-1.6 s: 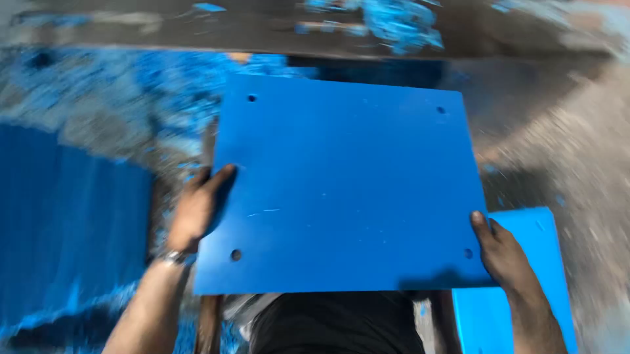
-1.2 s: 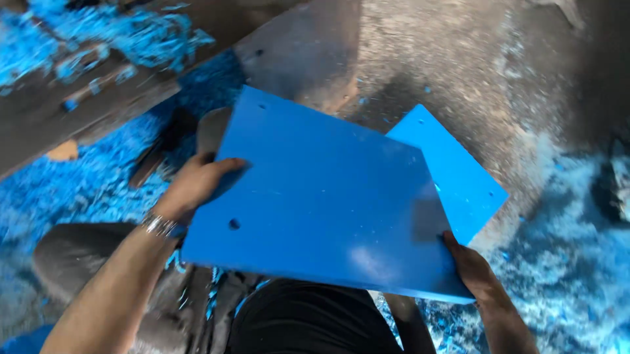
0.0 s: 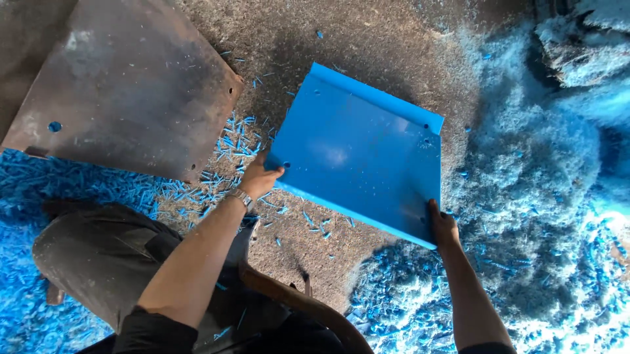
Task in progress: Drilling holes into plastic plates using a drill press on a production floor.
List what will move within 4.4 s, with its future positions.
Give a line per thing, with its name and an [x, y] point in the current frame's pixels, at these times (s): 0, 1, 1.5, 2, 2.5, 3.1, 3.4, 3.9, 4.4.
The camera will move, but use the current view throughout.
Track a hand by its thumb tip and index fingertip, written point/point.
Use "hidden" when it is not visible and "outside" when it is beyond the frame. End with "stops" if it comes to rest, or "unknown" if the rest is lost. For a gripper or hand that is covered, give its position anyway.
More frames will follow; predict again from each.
blue plastic plate with corner holes: [356, 159] [354, 138] [355, 131] [359, 126] [351, 126] hidden hidden hidden hidden
left hand: [286, 169]/[272, 155] [274, 159]/[266, 162] [284, 163]/[275, 154] [291, 159]/[279, 148] [282, 140]/[275, 136] [208, 251]/[195, 236] [150, 335]/[136, 331] outside outside
right hand: [426, 201]/[425, 221] [398, 194]/[394, 203] [401, 195]/[400, 214] [386, 193]/[405, 198] [381, 176]/[403, 175] [169, 349]/[124, 346] outside outside outside

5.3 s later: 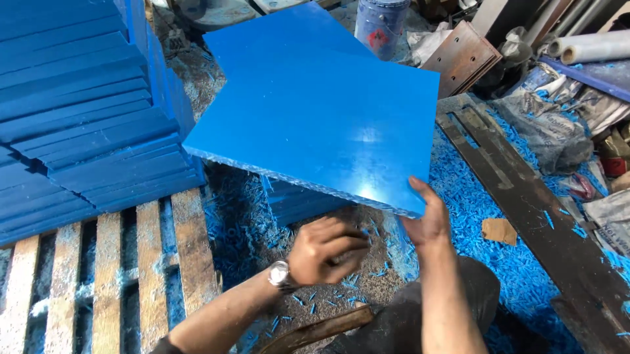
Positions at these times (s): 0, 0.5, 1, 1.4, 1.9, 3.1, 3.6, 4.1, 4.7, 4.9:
plain blue plastic plate: [320, 128] [363, 216] [412, 316] [466, 353] outside outside outside outside [493, 313] [495, 299]
left hand: [362, 247]/[364, 243] [226, 165]/[246, 175] [361, 219]/[359, 223] [443, 245]/[426, 247] [521, 326]/[527, 292] [508, 330]/[512, 314] outside [454, 302]/[446, 301] [431, 284]/[421, 283] [431, 285]/[419, 281]
right hand: [414, 177]/[406, 174] [495, 325]/[480, 303] outside outside outside unknown

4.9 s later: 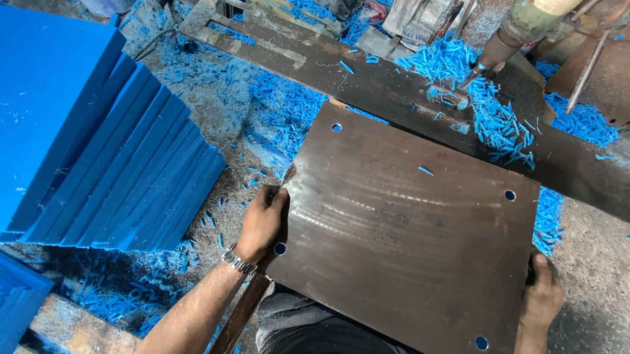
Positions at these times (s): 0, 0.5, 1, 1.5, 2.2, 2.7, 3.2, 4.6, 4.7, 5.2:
plain blue plastic plate: [335, 158] [318, 129] hidden hidden hidden hidden hidden hidden hidden hidden
brown metal template with corner holes: [402, 231] [395, 222] [392, 223] [387, 215] [389, 225] [389, 223] [380, 227] [393, 230] [392, 232] [389, 233]
pile of blue plastic shavings: [500, 126] [500, 126] [500, 126] [500, 126] [500, 126] [500, 126] [500, 126] [550, 129] stops
left hand: [284, 192]/[281, 195] [294, 199]/[288, 187] [290, 198]/[283, 184] [289, 195]/[282, 181] [293, 191]/[274, 185] [298, 190]/[282, 194] [293, 188]/[281, 192] [304, 193]/[287, 192] [302, 195]/[287, 196] [296, 201]/[286, 202]
right hand: [543, 260]/[533, 255] [544, 262]/[535, 260] [544, 264]/[531, 247] [549, 255]/[530, 241] [610, 299]/[591, 272] [509, 324]/[492, 327] [465, 188]/[483, 170] [460, 126]/[471, 106] [432, 123]/[439, 98] [556, 179]/[577, 190]

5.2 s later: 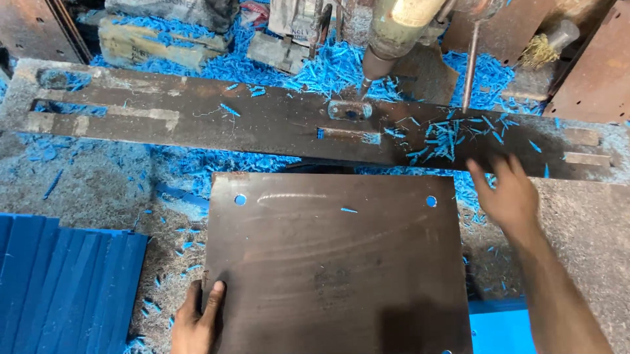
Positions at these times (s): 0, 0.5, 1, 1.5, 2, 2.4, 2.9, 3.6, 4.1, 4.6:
brown metal template with corner holes: [335, 273] [315, 267] [276, 243] [287, 212] [289, 219] [298, 215] [310, 198] [288, 213] stops
left hand: [218, 288]/[211, 285] [196, 287]/[179, 286] [157, 291]/[155, 298] [176, 249]/[178, 256] [175, 259]/[168, 258] [228, 253]/[184, 233] [220, 110]/[186, 99] [340, 126]/[308, 94] stops

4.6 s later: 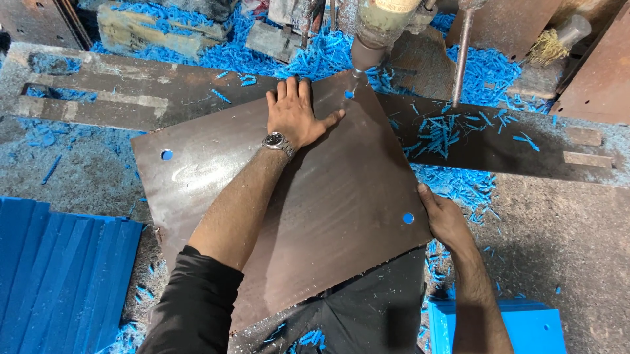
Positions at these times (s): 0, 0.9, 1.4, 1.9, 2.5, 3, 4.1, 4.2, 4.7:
drill press feed handle: [463, 57] [497, 64] [521, 70] [504, 59] [496, 60] [491, 61] [482, 57] stops

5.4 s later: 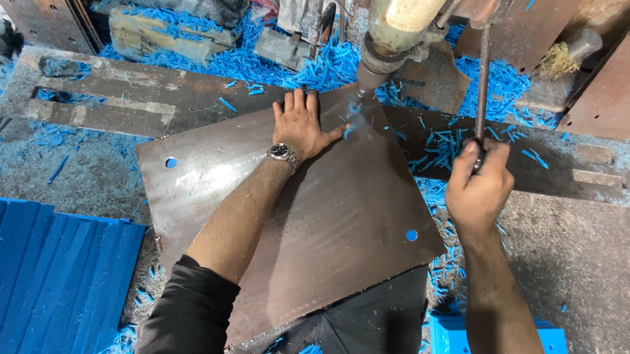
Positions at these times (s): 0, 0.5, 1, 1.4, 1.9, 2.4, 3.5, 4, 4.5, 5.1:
drill press feed handle: [483, 88] [477, 84] [478, 87] [472, 86] [468, 90] [463, 88] [459, 90] [458, 86] [454, 83] [450, 80]
right hand: [471, 146]/[476, 144] [464, 144]/[469, 142] [463, 143]/[468, 142] [454, 140]/[463, 140] [450, 139]/[457, 139] [441, 139]/[450, 138] [432, 136]/[443, 139] [429, 130]/[442, 133] [425, 124]/[442, 128] [420, 120]/[435, 122]

